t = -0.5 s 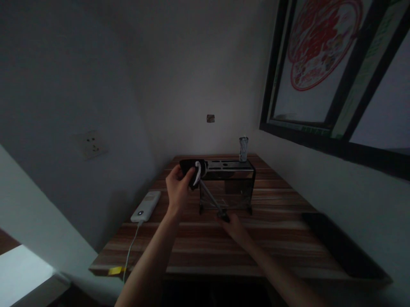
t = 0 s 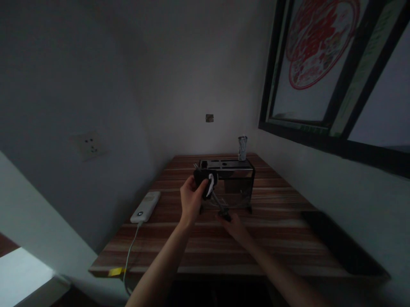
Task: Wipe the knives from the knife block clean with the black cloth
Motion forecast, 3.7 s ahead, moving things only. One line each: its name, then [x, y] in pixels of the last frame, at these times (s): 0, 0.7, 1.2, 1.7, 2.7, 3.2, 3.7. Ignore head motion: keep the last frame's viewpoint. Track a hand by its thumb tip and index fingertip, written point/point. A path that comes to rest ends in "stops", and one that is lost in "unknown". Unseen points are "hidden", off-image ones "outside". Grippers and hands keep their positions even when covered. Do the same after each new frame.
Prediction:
black cloth with white edge: [206, 183] [224, 206] [221, 207] [208, 190] [194, 171] [178, 157] [192, 182]
left hand: [207, 180]/[205, 178] [225, 207]/[221, 201] [222, 207]/[219, 200] [210, 189]/[205, 185] [196, 166]/[193, 164] [176, 153]/[176, 149] [191, 177]/[191, 174]

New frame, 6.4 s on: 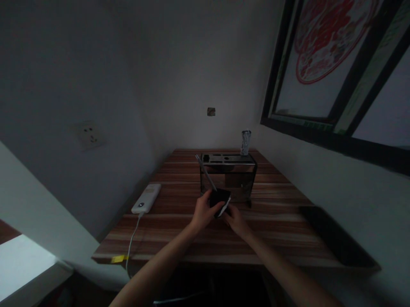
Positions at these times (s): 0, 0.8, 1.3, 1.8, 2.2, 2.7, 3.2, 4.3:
black cloth with white edge: [220, 201] [220, 202] [222, 203] [221, 204] [218, 200] [203, 175] [196, 163] [219, 199]
left hand: [223, 202]/[219, 195] [222, 201]/[217, 196] [226, 204]/[219, 196] [224, 203]/[219, 199] [220, 199]/[215, 196] [207, 174]/[202, 170] [200, 158]/[197, 156] [222, 198]/[216, 193]

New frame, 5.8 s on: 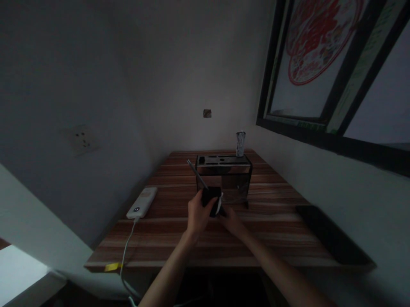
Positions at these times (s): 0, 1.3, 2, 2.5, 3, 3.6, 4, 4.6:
black cloth with white edge: [213, 200] [195, 166] [217, 197] [218, 201] [218, 202] [209, 193] [201, 182] [190, 163]
left hand: [214, 197]/[210, 192] [199, 163]/[196, 161] [220, 194]/[216, 191] [221, 201]/[216, 193] [219, 200]/[215, 195] [212, 189]/[209, 185] [205, 178]/[202, 174] [193, 157]/[191, 155]

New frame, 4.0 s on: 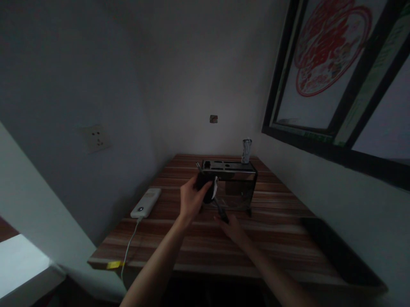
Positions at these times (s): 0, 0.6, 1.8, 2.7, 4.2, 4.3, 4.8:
black cloth with white edge: [206, 186] [197, 167] [221, 207] [219, 208] [201, 170] [202, 174] [217, 196]
left hand: [210, 182]/[207, 179] [200, 161]/[198, 160] [225, 205]/[222, 199] [221, 206]/[218, 201] [204, 166]/[201, 165] [207, 171]/[203, 169] [220, 194]/[217, 190]

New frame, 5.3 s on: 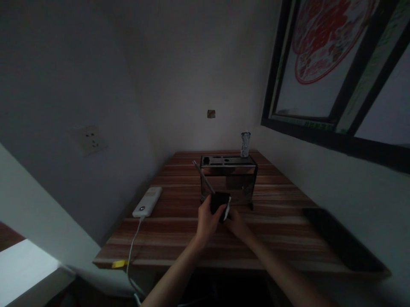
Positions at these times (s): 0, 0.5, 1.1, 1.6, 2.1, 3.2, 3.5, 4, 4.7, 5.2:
black cloth with white edge: [220, 205] [221, 207] [211, 196] [197, 172] [203, 164] [228, 203] [226, 203] [222, 203] [205, 181] [197, 164]
left hand: [223, 204]/[219, 197] [222, 205]/[218, 198] [213, 193]/[209, 189] [201, 170]/[198, 167] [206, 159]/[204, 159] [229, 203]/[225, 195] [227, 203]/[224, 196] [224, 201]/[221, 197] [208, 178]/[205, 174] [200, 160]/[198, 158]
right hand: [219, 216]/[215, 213] [219, 217]/[215, 213] [215, 215]/[213, 216] [215, 215]/[220, 219] [216, 213]/[221, 219] unknown

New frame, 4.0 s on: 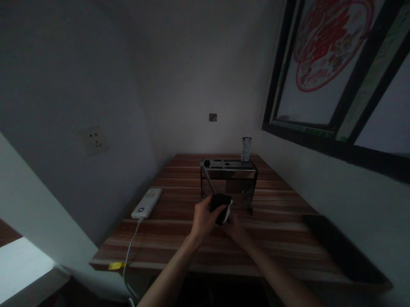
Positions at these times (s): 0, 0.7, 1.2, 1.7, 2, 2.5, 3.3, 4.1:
black cloth with white edge: [221, 207] [205, 185] [198, 167] [201, 172] [212, 190] [224, 207] [220, 206] [201, 175]
left hand: [223, 205]/[220, 201] [209, 181]/[205, 177] [201, 163]/[199, 161] [206, 171]/[203, 169] [215, 186]/[212, 183] [226, 207]/[223, 199] [222, 204]/[220, 201] [205, 171]/[202, 169]
right hand: [217, 220]/[214, 216] [215, 218]/[218, 223] [215, 218]/[219, 223] [216, 217]/[220, 224] [216, 217]/[219, 222] [219, 220]/[217, 218] [218, 218]/[214, 217] [216, 217]/[220, 223]

